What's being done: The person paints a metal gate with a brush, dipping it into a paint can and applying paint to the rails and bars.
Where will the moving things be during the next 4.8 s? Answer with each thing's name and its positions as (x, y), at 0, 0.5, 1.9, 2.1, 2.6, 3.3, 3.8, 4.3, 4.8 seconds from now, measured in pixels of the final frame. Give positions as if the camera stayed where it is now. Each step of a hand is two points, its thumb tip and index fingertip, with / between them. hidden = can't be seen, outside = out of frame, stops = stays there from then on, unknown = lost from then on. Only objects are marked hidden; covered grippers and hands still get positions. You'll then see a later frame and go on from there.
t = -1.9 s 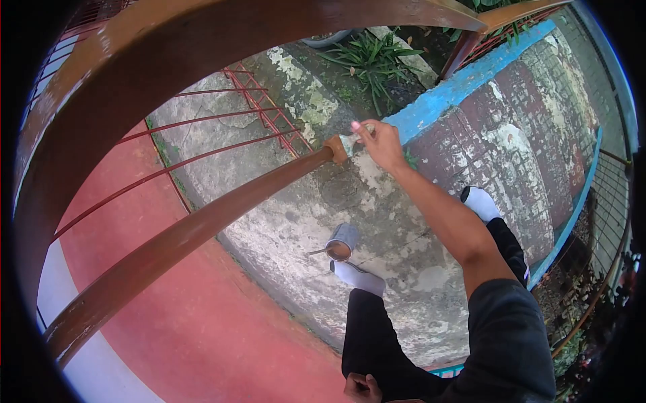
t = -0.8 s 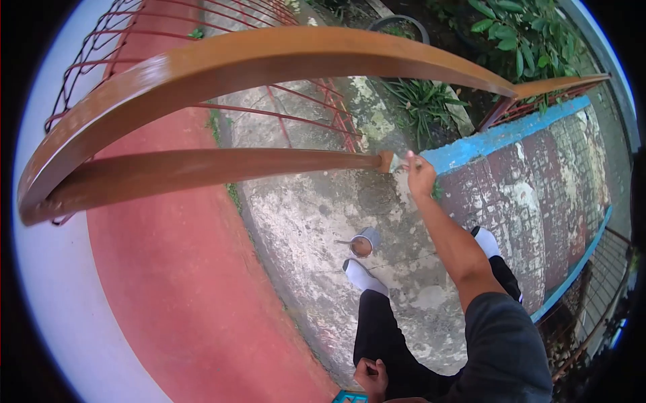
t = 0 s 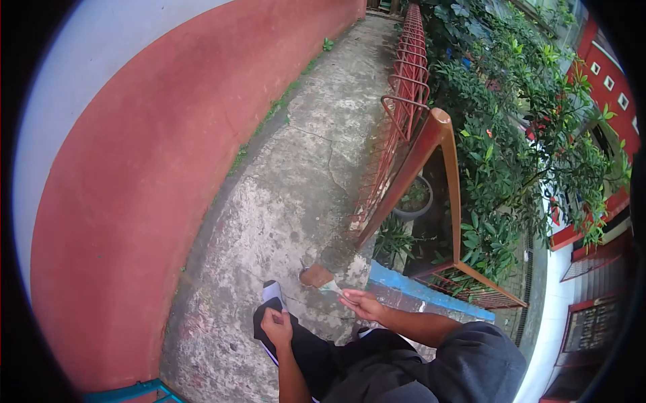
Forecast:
wide paintbrush: (326, 282) (205, 182) (328, 35) (372, 48) (351, 55) (407, 147) (412, 147) (405, 158) (393, 172)
left hand: (284, 310)/(279, 319) (209, 304)/(206, 305) (229, 115)/(224, 119) (257, 107)/(251, 109) (305, 88)/(302, 88) (309, 83)/(310, 81) (297, 78)/(298, 75) (296, 95)/(305, 94) (321, 137)/(327, 138)
right hand: (348, 293)/(342, 291) (212, 209)/(209, 208) (314, 33)/(317, 45) (342, 44)/(347, 56) (325, 50)/(326, 60) (383, 140)/(383, 150) (388, 146)/(393, 160) (383, 163)/(389, 177) (373, 178)/(380, 189)

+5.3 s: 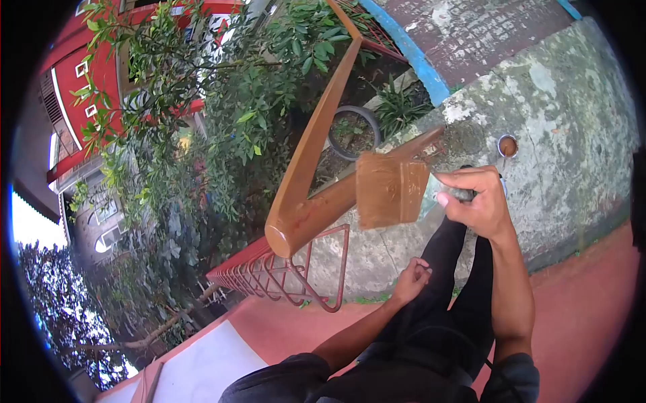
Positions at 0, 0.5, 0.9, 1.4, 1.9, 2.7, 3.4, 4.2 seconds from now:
wide paintbrush: (414, 190) (384, 171) (375, 173) (381, 160) (401, 177) (436, 152) (445, 150) (443, 158)
left hand: (429, 270)/(426, 266) (428, 269)/(424, 265) (429, 270)/(426, 266) (430, 269)/(427, 265) (434, 268)/(430, 264) (440, 270)/(436, 267) (444, 272)/(440, 270) (454, 300)/(438, 304)
right hand: (442, 196)/(440, 174) (416, 184)/(414, 156) (425, 181)/(410, 151) (424, 166)/(416, 147) (428, 185)/(426, 168) (452, 163)/(454, 152) (454, 160)/(456, 151) (455, 168)/(457, 162)

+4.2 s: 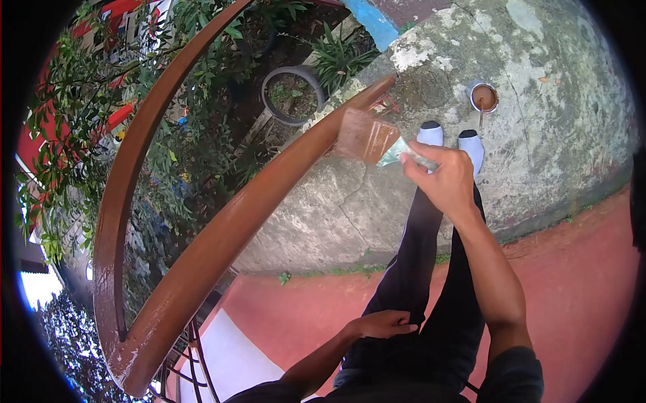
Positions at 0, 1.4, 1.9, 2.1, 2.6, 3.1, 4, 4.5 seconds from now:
wide paintbrush: (382, 143) (402, 107) (401, 97) (397, 101) (412, 89) (408, 91) stops
left hand: (417, 327)/(399, 328) (454, 278)/(455, 263) (457, 205)/(455, 205) (456, 211)/(453, 212) (464, 231)/(452, 221) (460, 234)/(448, 223) (456, 235)/(444, 224) (461, 233)/(449, 222)
right hand: (405, 161)/(408, 146) (420, 117)/(423, 108) (413, 104)/(416, 95) (413, 111)/(412, 100) (421, 101)/(426, 93) (413, 94)/(421, 94) stops

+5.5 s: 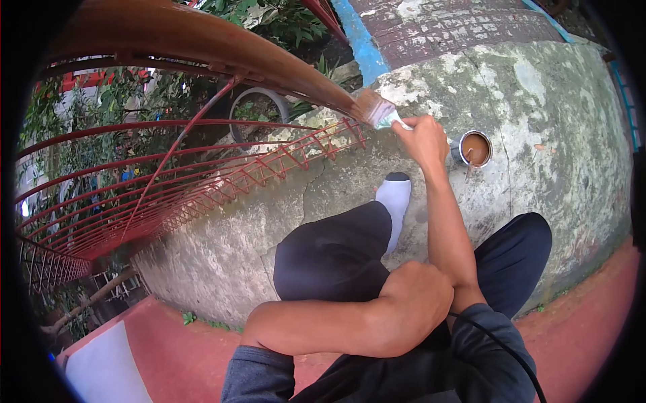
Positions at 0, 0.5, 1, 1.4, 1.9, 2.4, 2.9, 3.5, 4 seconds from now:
wide paintbrush: (381, 114) (362, 102) (372, 111) (381, 78) (305, 104) (328, 118) (348, 126) (366, 129) (372, 131)
left hand: (433, 316)/(416, 300) (413, 313)/(415, 309) (412, 311)/(415, 306) (425, 317)/(413, 308) (403, 318)/(420, 309) (406, 321)/(409, 317) (410, 321)/(411, 316) (407, 319)/(406, 318) (420, 309)/(413, 301)
right hand: (394, 123)/(404, 125) (379, 115)/(392, 112) (387, 121)/(399, 119) (397, 109)/(402, 115) (327, 136)/(339, 131) (345, 140)/(355, 140) (361, 144)/(367, 142) (376, 142)/(381, 139) (382, 146)/(390, 145)

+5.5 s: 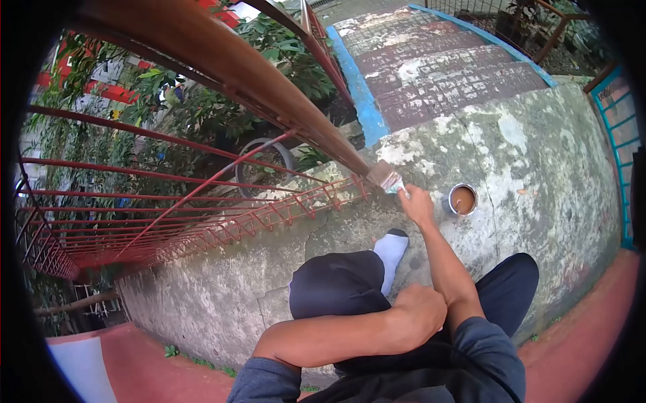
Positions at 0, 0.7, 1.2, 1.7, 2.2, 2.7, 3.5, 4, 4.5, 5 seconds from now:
wide paintbrush: (390, 180) (387, 189) (400, 158) (387, 176) (382, 186) (404, 149) (384, 182) (388, 175) (393, 167) (389, 179)
left hand: (439, 331)/(421, 323) (437, 318)/(425, 309) (436, 318)/(423, 310) (435, 315)/(422, 305) (438, 309)/(424, 297) (434, 303)/(423, 297) (435, 306)/(425, 297) (432, 304)/(424, 299) (436, 304)/(423, 295) (438, 304)/(428, 300)
right hand: (399, 190)/(406, 195) (394, 197)/(401, 201) (405, 169)/(410, 174) (393, 181)/(399, 184) (388, 189)/(394, 193) (407, 161)/(411, 168) (389, 188)/(392, 195) (395, 182)/(400, 189) (400, 179)/(403, 184) (393, 189)/(398, 194)

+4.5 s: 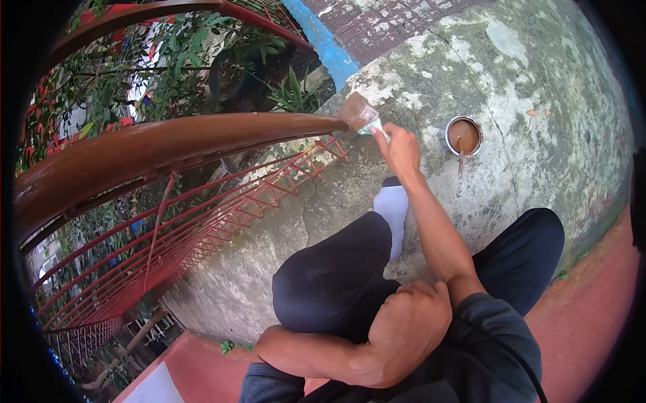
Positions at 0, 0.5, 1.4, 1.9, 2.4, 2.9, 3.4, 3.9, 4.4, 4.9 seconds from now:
wide paintbrush: (364, 118) (364, 132) (362, 130) (383, 142) (475, 152) (466, 149) (455, 149) (464, 154) (477, 152) (481, 151)
left hand: (437, 308)/(417, 307) (439, 309)/(424, 310) (439, 308)/(435, 305) (427, 295)/(433, 281) (429, 287)/(439, 270) (430, 290)/(439, 277) (429, 294)/(441, 277) (432, 293)/(444, 274) (436, 291)/(444, 275) (438, 295)/(444, 281)
right hand: (376, 131)/(384, 134) (371, 144)/(381, 147) (372, 138)/(383, 140) (411, 165)/(413, 153) (500, 167)/(502, 154) (485, 162)/(484, 153) (463, 138)/(468, 137) (482, 155)/(483, 150) (500, 167)/(504, 155) (503, 169)/(508, 158)

